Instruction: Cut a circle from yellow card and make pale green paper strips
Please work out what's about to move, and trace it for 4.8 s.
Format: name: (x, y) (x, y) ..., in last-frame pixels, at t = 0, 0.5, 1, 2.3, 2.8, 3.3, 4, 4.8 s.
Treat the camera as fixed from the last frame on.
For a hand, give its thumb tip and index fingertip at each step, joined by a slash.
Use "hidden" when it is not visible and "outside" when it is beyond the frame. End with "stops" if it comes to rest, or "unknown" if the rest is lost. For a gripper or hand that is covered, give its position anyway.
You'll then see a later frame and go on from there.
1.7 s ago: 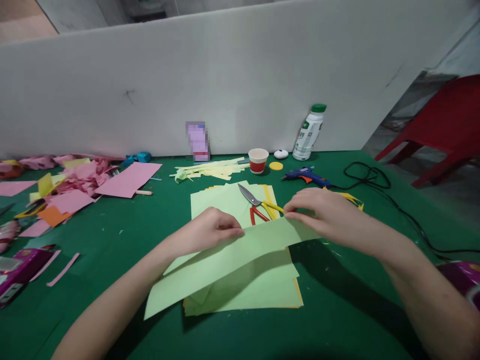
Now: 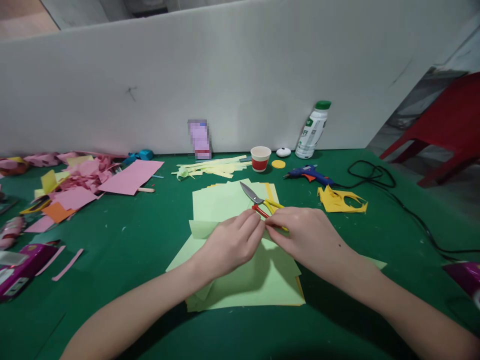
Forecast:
long pale green paper piece: (270, 243) (273, 235) (267, 239) (274, 232) (286, 246) (313, 211) (257, 236) (244, 216)
left hand: (257, 229)/(260, 229) (246, 214)/(247, 218) (260, 226)/(262, 228) (258, 220)/(261, 215) (253, 222)/(257, 225) (215, 188)/(218, 191) (254, 224)/(245, 234) (236, 213)/(230, 226)
right hand: (269, 222)/(272, 236) (276, 219)/(272, 230) (268, 224)/(268, 235) (278, 220)/(276, 230) (275, 225)/(274, 236) (302, 200)/(300, 210) (261, 218)/(256, 223) (311, 183)/(313, 188)

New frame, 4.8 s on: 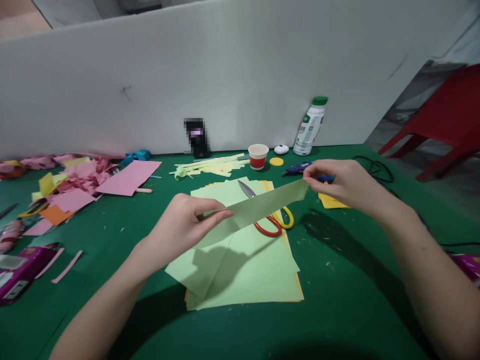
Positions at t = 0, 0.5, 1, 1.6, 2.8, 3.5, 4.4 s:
long pale green paper piece: (240, 215) (255, 237) (259, 228) (250, 229) (235, 215) (258, 202) (221, 222)
left hand: (232, 212)/(226, 225) (251, 231)/(244, 244) (252, 229)/(250, 234) (241, 225)/(241, 233) (225, 209)/(227, 217) (251, 215)/(249, 204) (242, 228)/(252, 248)
right hand: (307, 180)/(309, 185) (259, 224)/(255, 230) (272, 219)/(270, 227) (264, 217)/(257, 217) (306, 176)/(305, 182) (268, 193)/(259, 182) (240, 232)/(234, 220)

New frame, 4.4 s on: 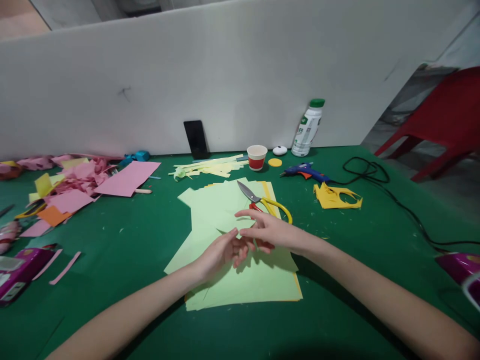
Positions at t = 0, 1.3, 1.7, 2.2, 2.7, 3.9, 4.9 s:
red and yellow handled scissors: (262, 205) (300, 198) (279, 229) (277, 225) (275, 226) (284, 239) (278, 239)
long pale green paper piece: (221, 222) (184, 161) (186, 164) (198, 171) (193, 176) (175, 178) (191, 179)
left hand: (242, 228)/(252, 248) (202, 169)/(200, 168) (207, 171)/(207, 167) (209, 184)/(212, 174) (178, 164)/(203, 161) (207, 193)/(188, 135) (213, 193)/(214, 180)
right hand: (240, 232)/(234, 220) (287, 223)/(250, 195) (282, 262)/(231, 232) (275, 255)/(232, 229) (271, 253)/(233, 225) (289, 278)/(236, 243) (268, 270)/(264, 279)

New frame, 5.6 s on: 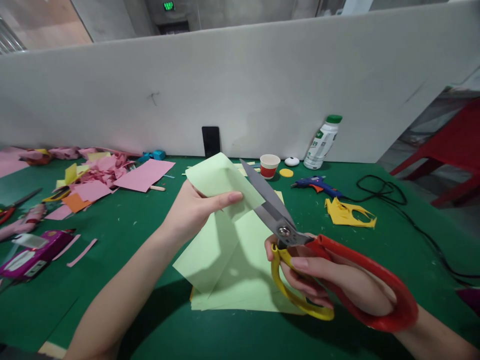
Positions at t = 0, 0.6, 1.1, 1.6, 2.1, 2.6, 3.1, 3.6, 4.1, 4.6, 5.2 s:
red and yellow handled scissors: (299, 244) (294, 242) (278, 216) (265, 197) stops
long pale green paper piece: (221, 180) (178, 158) (216, 185) (236, 201) (278, 196) (268, 245) (290, 268) (337, 271) (301, 259) (293, 263) (317, 253)
left hand: (241, 195)/(238, 174) (192, 151)/(187, 144) (240, 182)/(241, 170) (255, 201)/(256, 197) (286, 236)/(277, 238) (269, 206)/(273, 206) (285, 224)/(285, 215) (303, 255)/(306, 245) (301, 250)/(294, 237) (290, 255)/(281, 236) unknown
right hand: (281, 255)/(264, 263) (277, 245)/(272, 254) (274, 218)/(281, 218) (267, 220)/(261, 233) (301, 197)/(311, 215) (316, 189)/(321, 199) (305, 193)/(302, 195) (310, 187)/(309, 188) (301, 205)/(292, 202) (309, 190)/(301, 194) (303, 187)/(301, 187)

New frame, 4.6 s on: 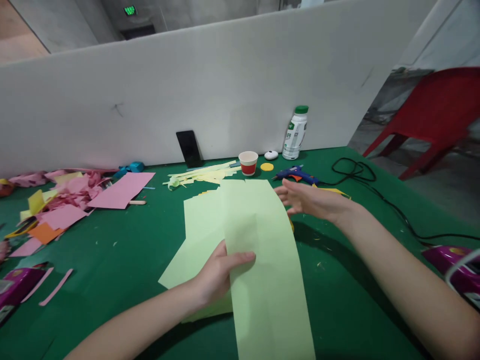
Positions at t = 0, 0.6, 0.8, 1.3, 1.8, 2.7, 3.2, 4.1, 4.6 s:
long pale green paper piece: (266, 260) (288, 245) (267, 240) (263, 258) (261, 259) (266, 262) (269, 261) (264, 241) (262, 223)
right hand: (275, 185)/(271, 189) (269, 183)/(269, 182) (259, 195)/(260, 194) (269, 192)/(298, 218) (267, 192)/(296, 218) (264, 200)/(271, 211) unknown

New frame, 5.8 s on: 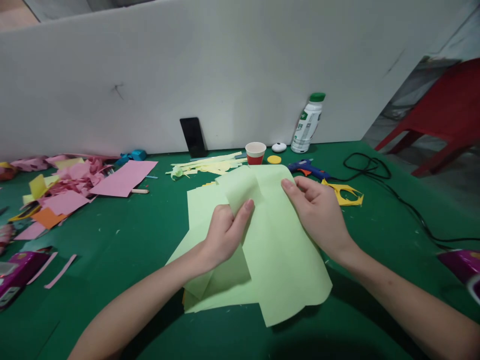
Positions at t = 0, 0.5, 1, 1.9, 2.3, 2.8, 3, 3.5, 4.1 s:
long pale green paper piece: (277, 235) (275, 232) (271, 220) (270, 197) (283, 187) (302, 175) (300, 180) (271, 197) (234, 211)
pale green paper strip: hidden hidden hidden hidden (235, 196) (205, 172) (207, 232) (206, 226) (206, 226)
left hand: (256, 202)/(241, 232) (253, 201)/(231, 226) (256, 200)/(236, 226) (264, 211)/(247, 236) (244, 196)/(238, 224) (206, 183)/(218, 190) (194, 250)/(194, 252) (198, 227)/(186, 232) (241, 205)/(262, 221)
right hand: (279, 181)/(288, 203) (282, 181)/(293, 202) (289, 175)/(299, 197) (285, 174)/(286, 187) (296, 172)/(294, 184) (317, 158)/(318, 170) (311, 160)/(315, 172) (277, 188)/(280, 188) (258, 239)/(247, 237)

